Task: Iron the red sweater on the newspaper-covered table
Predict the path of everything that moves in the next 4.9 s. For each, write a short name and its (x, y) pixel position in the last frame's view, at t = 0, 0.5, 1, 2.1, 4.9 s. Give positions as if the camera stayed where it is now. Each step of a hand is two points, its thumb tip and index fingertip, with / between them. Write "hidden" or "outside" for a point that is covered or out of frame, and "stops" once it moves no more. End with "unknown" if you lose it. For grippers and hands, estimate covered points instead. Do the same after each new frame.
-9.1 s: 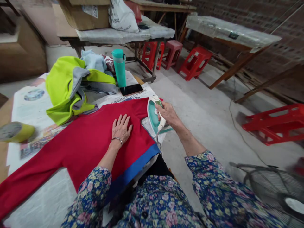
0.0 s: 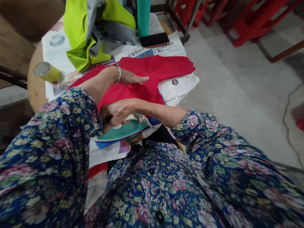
white and teal steam iron: (121, 129) (126, 129) (150, 114) (117, 97) (94, 88)
left hand: (143, 77)/(140, 82) (129, 83)/(130, 83) (132, 103)/(134, 93) unknown
right hand: (107, 128)/(105, 129) (120, 138)/(116, 136) (149, 116)/(141, 109) (121, 86)/(117, 82) (130, 91)/(125, 87)

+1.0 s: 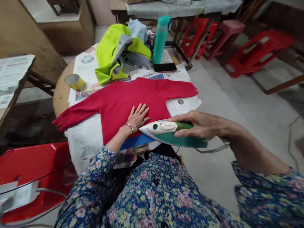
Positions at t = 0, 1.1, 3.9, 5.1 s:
white and teal steam iron: (173, 133) (134, 111) (114, 100) (116, 131)
right hand: (174, 136)/(162, 127) (140, 102)/(136, 97) (145, 106)/(140, 102) (144, 106)/(140, 101)

